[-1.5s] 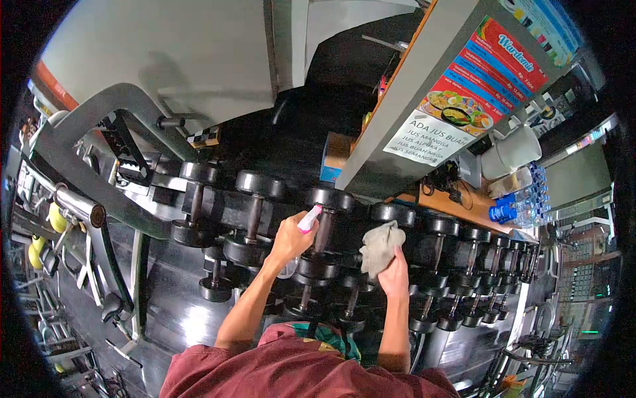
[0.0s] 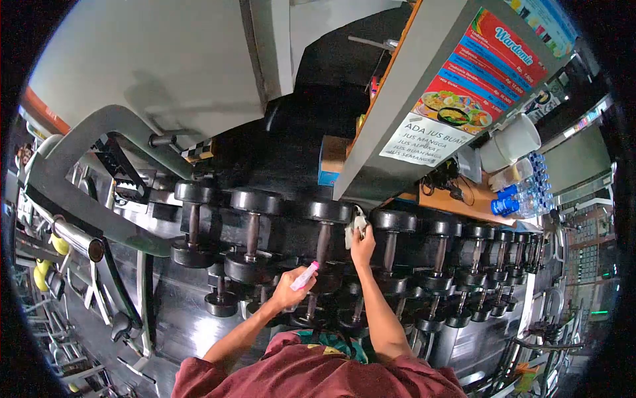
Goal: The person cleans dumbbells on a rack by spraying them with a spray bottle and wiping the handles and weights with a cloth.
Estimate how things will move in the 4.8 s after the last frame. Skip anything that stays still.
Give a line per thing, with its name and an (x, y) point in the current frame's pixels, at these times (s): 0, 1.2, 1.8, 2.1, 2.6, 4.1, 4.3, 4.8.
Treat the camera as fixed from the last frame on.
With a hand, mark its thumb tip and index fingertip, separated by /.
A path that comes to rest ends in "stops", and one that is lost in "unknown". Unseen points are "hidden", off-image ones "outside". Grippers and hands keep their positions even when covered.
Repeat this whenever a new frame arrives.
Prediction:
spray bottle with pink nozzle: (301, 282) (293, 277) (293, 275) (290, 272) (294, 276) (276, 314) stops
light grey cloth: (356, 228) (340, 199) (335, 194) (338, 190) (319, 197) (291, 227) (294, 217) (321, 243)
left hand: (314, 279)/(313, 276) (305, 276)/(306, 271) (304, 275)/(305, 271) (304, 271)/(304, 268) (306, 276)/(307, 272) (292, 310)/(291, 304) stops
right hand: (358, 228)/(363, 220) (352, 211)/(345, 199) (344, 196)/(332, 189) (337, 191)/(330, 183) (333, 203)/(317, 200) (301, 225)/(298, 219) (309, 219)/(305, 214) (330, 244)/(326, 237)

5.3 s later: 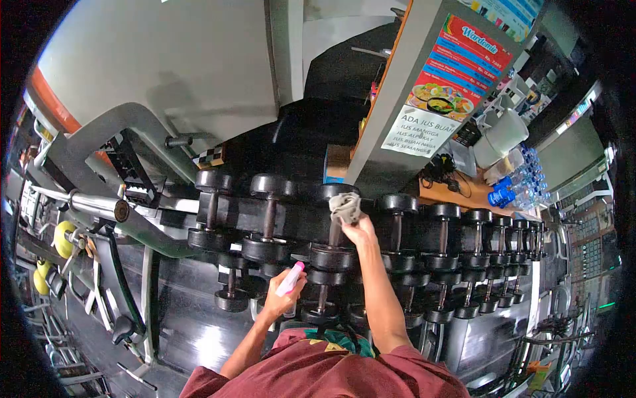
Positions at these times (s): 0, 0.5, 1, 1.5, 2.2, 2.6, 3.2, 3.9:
spray bottle with pink nozzle: (289, 284) (292, 282) (304, 277) (311, 275) (311, 285) (296, 290) (299, 282) (296, 295)
light grey cloth: (345, 208) (350, 203) (366, 251) (407, 274) (332, 215) (345, 233) (329, 221) (314, 238)
left hand: (305, 282)/(303, 277) (306, 281)/(305, 277) (317, 275)/(316, 270) (322, 271)/(319, 269) (322, 280)/(320, 279) (308, 287)/(307, 284) (310, 281)/(309, 279) (308, 295)/(308, 292)
right hand: (353, 205)/(351, 198) (348, 206)/(354, 202) (376, 249)/(377, 242) (415, 274)/(419, 267) (335, 227)/(326, 221) (351, 224)/(346, 219) (335, 226)/(328, 219) (306, 245)/(305, 240)

